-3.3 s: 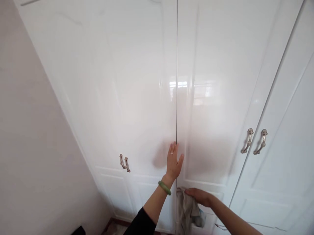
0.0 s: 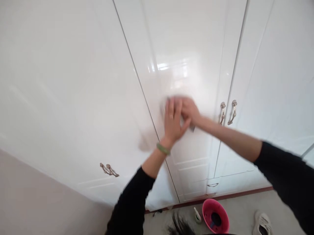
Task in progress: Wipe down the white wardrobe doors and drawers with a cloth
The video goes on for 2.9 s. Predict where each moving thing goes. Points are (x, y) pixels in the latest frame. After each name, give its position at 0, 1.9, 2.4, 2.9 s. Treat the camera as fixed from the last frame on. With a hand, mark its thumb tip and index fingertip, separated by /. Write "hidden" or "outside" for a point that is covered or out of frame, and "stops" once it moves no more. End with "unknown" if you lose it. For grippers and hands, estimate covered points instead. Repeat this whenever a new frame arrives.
grey cloth with blue trim: (180, 111) (208, 170) (196, 128) (191, 163)
left hand: (189, 116)/(180, 99) (214, 177)/(211, 167) (169, 153)/(162, 139) (190, 168)/(184, 158)
right hand: (173, 105)/(168, 105) (210, 171)/(203, 163) (188, 129)/(185, 127) (190, 170)/(189, 167)

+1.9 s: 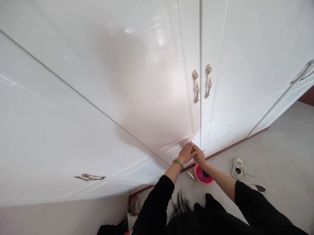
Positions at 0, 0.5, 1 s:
grey cloth with blue trim: (191, 148) (173, 111) (177, 144)
left hand: (197, 152)/(195, 143) (140, 152)/(128, 139) (173, 152)/(167, 144)
right hand: (193, 149)/(186, 143) (164, 114)/(161, 112) (176, 151)/(175, 148)

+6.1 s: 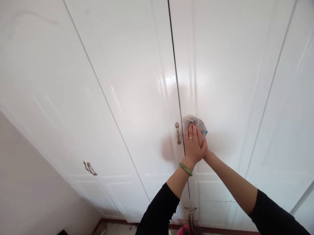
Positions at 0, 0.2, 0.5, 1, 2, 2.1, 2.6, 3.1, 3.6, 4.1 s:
grey cloth with blue trim: (195, 127) (199, 146) (196, 127) (173, 77) (183, 98) (182, 97) (176, 24) (184, 10) outside outside
left hand: (205, 140)/(196, 124) (209, 161)/(198, 145) (209, 146)/(194, 130) (188, 106)/(176, 94) (197, 113)/(192, 97) (195, 115)/(190, 99) (190, 111)/(187, 96) (195, 92)/(191, 73) (228, 21)/outside (234, 22)/outside

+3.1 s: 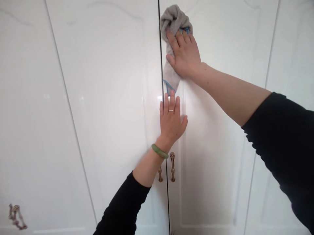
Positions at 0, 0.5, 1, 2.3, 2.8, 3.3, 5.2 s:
grey cloth with blue trim: (175, 39) (190, 20) (198, 14) (252, 79) (241, 186) hidden (215, 70)
left hand: (184, 116)/(180, 96) (216, 53)/(200, 28) (222, 54)/(205, 32) (252, 127)/(242, 97) outside/(238, 199) outside/(235, 216) (214, 77)/(219, 53)
right hand: (166, 57)/(170, 33) (188, 35)/(188, 16) (193, 35)/(195, 17) (238, 93)/(243, 79) (232, 194)/(228, 180) unknown

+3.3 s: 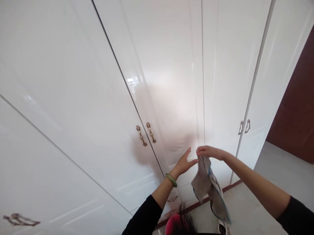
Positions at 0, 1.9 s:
left hand: (199, 160)/(193, 150) (165, 54)/(164, 28)

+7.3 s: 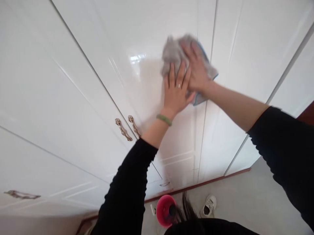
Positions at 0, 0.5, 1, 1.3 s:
grey cloth with blue trim: (187, 64) (191, 107) (193, 146) (188, 112)
left hand: (195, 94)/(190, 71) (198, 127)/(193, 114) (196, 159)/(196, 150) (196, 131)/(190, 119)
right hand: (174, 77)/(171, 70) (179, 115)/(180, 107) (186, 151)/(183, 147) (179, 120)/(177, 112)

